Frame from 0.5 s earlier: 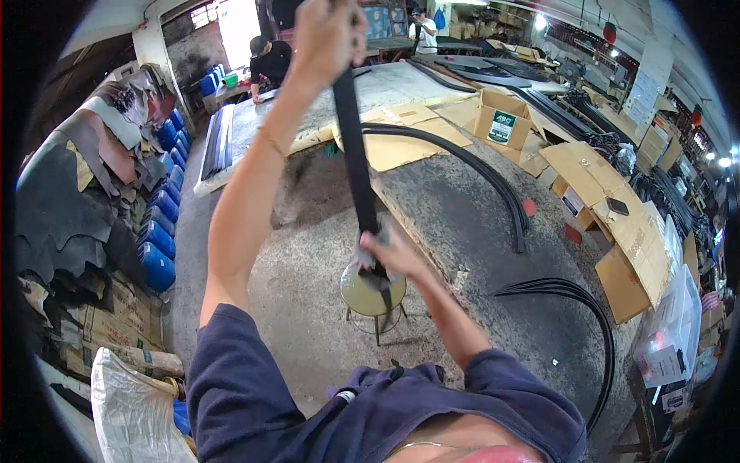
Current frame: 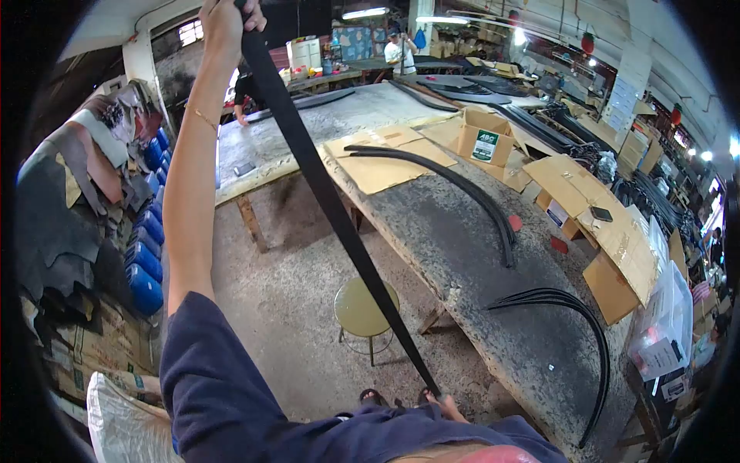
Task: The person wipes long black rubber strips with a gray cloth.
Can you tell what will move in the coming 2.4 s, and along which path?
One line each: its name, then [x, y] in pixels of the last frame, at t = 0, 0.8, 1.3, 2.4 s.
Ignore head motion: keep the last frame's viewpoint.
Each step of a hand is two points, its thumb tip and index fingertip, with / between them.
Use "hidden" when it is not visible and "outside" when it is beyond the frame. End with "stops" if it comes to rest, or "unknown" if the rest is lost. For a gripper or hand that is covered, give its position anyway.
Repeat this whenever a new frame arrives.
long black rubber strip: [338, 218] [479, 273] [593, 336] [602, 324]
gray cloth: [434, 399] [504, 454] outside [569, 448]
left hand: outside [584, 109]/[578, 124] [566, 198]/[559, 194] [538, 330]/[533, 338]
right hand: [427, 395]/[431, 396] [492, 457]/[493, 460] outside [584, 448]/[583, 460]

